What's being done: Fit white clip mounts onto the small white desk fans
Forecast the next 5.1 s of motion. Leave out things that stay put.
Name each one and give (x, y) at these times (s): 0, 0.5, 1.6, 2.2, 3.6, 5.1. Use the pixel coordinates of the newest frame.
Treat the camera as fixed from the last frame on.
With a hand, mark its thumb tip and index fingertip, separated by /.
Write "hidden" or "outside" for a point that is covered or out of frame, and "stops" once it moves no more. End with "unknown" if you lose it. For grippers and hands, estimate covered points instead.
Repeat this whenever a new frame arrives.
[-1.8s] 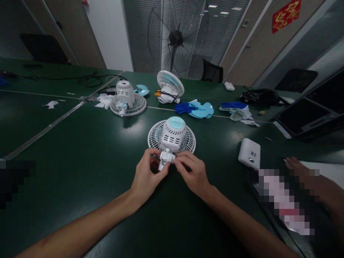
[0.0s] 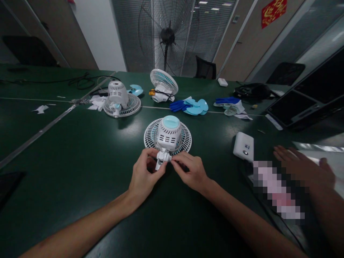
right hand: (173, 163)/(170, 162) (177, 161)/(171, 156) (175, 162)/(171, 156) (174, 163)/(172, 155) (171, 157)/(171, 155) (172, 159)/(171, 161)

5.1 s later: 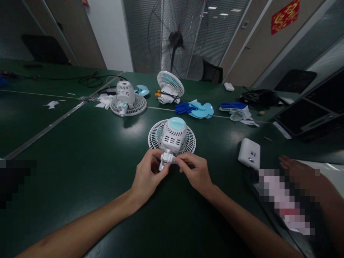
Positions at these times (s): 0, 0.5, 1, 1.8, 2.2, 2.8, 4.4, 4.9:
white desk fan with blue cap: (173, 136) (173, 137) (173, 136) (173, 136) (173, 136) (173, 136) hidden (63, 112)
white clip mount: (166, 159) (166, 159) (165, 160) (165, 159) (165, 159) (164, 159) hidden (50, 126)

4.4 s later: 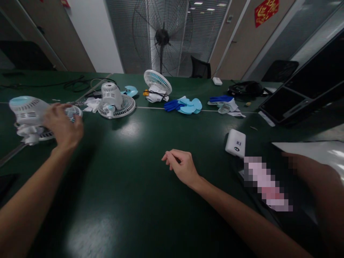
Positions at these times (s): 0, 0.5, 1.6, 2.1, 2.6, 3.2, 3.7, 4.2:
white desk fan without cap: (114, 101) (115, 101) (116, 101) (117, 101) (116, 101) (117, 101) (117, 102) (135, 109)
white clip mount: hidden hidden hidden hidden hidden hidden (125, 121) (140, 128)
small light blue screw knob: (111, 109) (111, 109) (112, 108) (120, 107) (121, 106) (121, 105) (144, 115) (144, 115)
right hand: (167, 153)/(164, 163) (166, 155)/(163, 164) (165, 155)/(162, 164) (164, 156)/(162, 164) (164, 157)/(161, 165) (164, 157)/(161, 165) (164, 158)/(161, 165) (175, 148)/(170, 141)

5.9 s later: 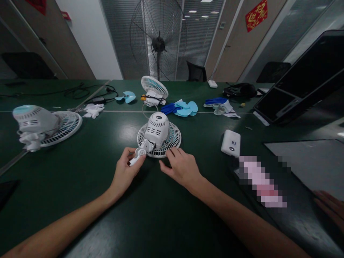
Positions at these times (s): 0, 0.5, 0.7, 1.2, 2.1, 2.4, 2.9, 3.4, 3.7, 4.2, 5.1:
white clip mount: (138, 156) (145, 157) (150, 159) (148, 157) (151, 154) stops
small light blue screw knob: hidden hidden hidden (165, 158) (163, 151) (163, 151) (160, 149) stops
left hand: (144, 156)/(139, 155) (146, 163)/(145, 151) (154, 169)/(149, 152) (154, 169)/(147, 152) (152, 165)/(148, 150) (151, 164)/(149, 148) (151, 164)/(150, 146) (153, 166)/(151, 147) (152, 165)/(150, 152) (154, 166)/(148, 154) (154, 166)/(149, 155)
right hand: (162, 162)/(166, 158) (157, 172)/(159, 170) (161, 173)/(156, 172) (164, 159)/(158, 146) (166, 156)/(158, 148) (165, 154)/(159, 146) (164, 154)/(157, 146) (162, 154)/(162, 153) (163, 154)/(158, 149) (163, 154)/(159, 150) (167, 158)/(158, 154)

